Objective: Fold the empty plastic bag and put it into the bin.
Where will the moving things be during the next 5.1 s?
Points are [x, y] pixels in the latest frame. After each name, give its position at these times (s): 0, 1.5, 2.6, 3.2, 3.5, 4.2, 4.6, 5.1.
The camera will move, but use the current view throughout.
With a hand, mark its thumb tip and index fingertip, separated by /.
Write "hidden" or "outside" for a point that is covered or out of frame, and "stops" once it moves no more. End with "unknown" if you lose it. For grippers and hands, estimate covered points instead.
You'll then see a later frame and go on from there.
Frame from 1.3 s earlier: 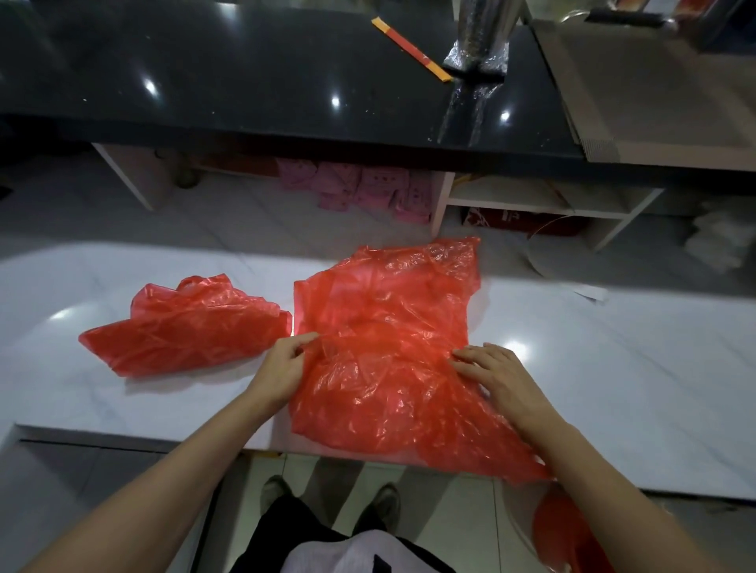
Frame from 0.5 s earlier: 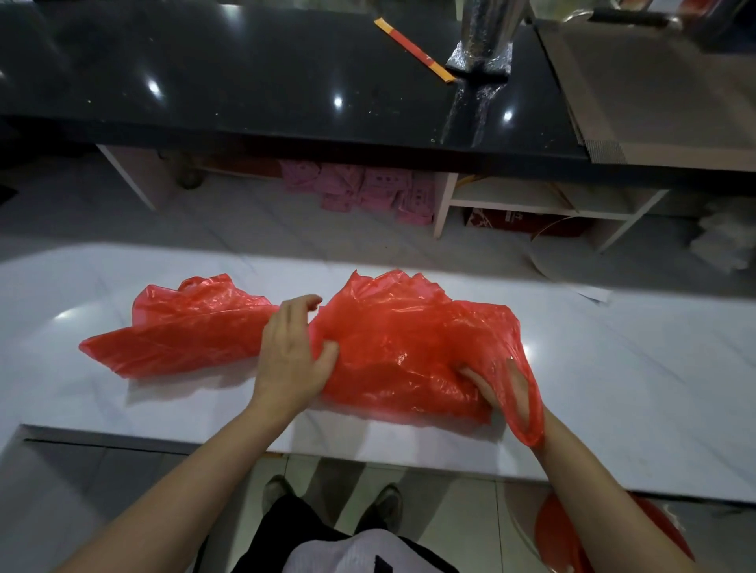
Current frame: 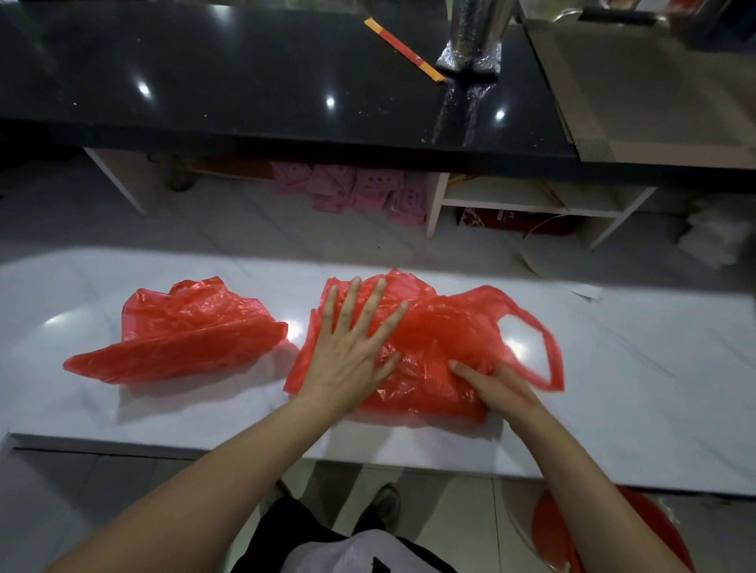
red plastic bag: [408, 348] [411, 349] [418, 338] [415, 339] [417, 346] [425, 346] [428, 347] [417, 331]
left hand: [398, 351]/[400, 300] [400, 355]/[386, 304] [378, 346]/[374, 312] [368, 352]/[363, 317] [349, 372]/[368, 359] [359, 383]/[390, 344] [372, 368]/[408, 348] [374, 348]/[353, 369]
right hand: [450, 356]/[461, 338] [431, 347]/[446, 313] [436, 396]/[427, 370] [425, 408]/[423, 385] [457, 377]/[441, 373] [467, 377]/[458, 376] [468, 382]/[465, 386] [474, 359]/[472, 346]

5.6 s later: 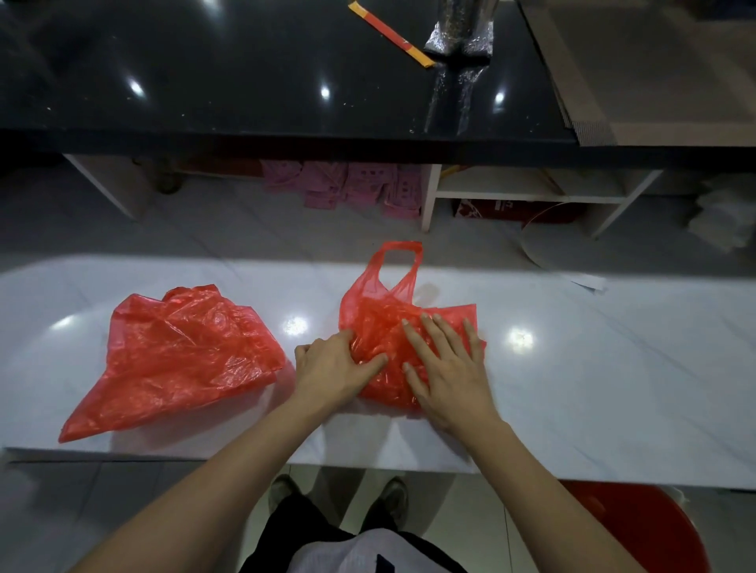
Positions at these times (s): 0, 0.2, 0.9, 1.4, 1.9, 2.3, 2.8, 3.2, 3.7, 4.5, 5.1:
red plastic bag: [402, 337] [398, 337] [392, 333] [396, 341] [392, 333] [391, 339] [395, 356] [394, 359] [395, 358] [381, 327] [195, 271]
left hand: [389, 348]/[362, 350] [382, 350]/[365, 315] [389, 373]/[396, 345] [379, 369]/[395, 345] [383, 414]/[385, 369] [356, 371]/[361, 373] [369, 356]/[354, 330] [381, 385]/[375, 361] [376, 382]/[382, 349] [188, 442]/[201, 357] [145, 440]/[152, 375]
right hand: [407, 363]/[408, 322] [407, 362]/[413, 329] [402, 374]/[415, 331] [421, 425]/[420, 373] [418, 396]/[417, 376] [400, 405]/[422, 325] [403, 362]/[434, 319] [407, 370]/[408, 316] [405, 363]/[407, 321] [393, 332]/[400, 308] [224, 282]/[214, 253]

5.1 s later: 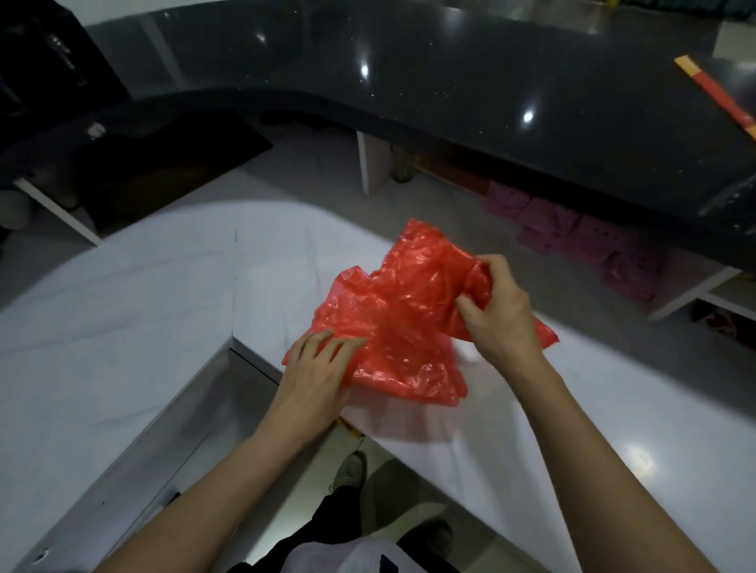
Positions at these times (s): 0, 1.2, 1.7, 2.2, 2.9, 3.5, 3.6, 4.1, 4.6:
red plastic bag: [443, 278] [383, 329] [396, 320] [391, 317] [383, 311] [384, 321] [384, 321] [387, 328] [388, 330]
left hand: [332, 392]/[358, 342] [359, 330]/[356, 314] [366, 317]/[359, 306] [353, 319]/[349, 324] [323, 318]/[361, 304] [367, 311]/[359, 325] [360, 307]/[354, 292] [366, 349]/[377, 334] [367, 341]/[381, 326]
right hand: [462, 299]/[468, 270] [388, 328]/[391, 305] [381, 346]/[374, 333] [381, 387]/[378, 342] [392, 344]/[382, 330] [403, 326]/[412, 326] [402, 326]/[412, 326] [404, 336]/[417, 309] [394, 380]/[400, 328]

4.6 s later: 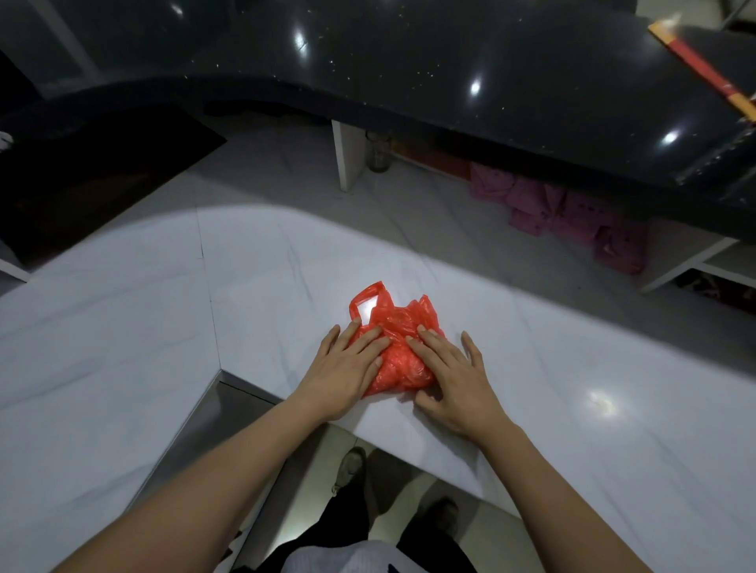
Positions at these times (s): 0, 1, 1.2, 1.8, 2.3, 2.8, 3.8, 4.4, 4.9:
red plastic bag: [398, 340] [455, 362] [502, 380] outside outside outside outside outside outside
red plastic bag: [399, 352] [455, 371] [498, 390] outside outside outside outside outside outside
left hand: [382, 358]/[388, 334] [412, 401]/[444, 358] [455, 410]/[490, 373] outside/[697, 562] outside outside outside outside outside
right hand: [412, 392]/[410, 335] [468, 407]/[471, 373] [511, 427]/[521, 393] outside outside outside outside outside outside

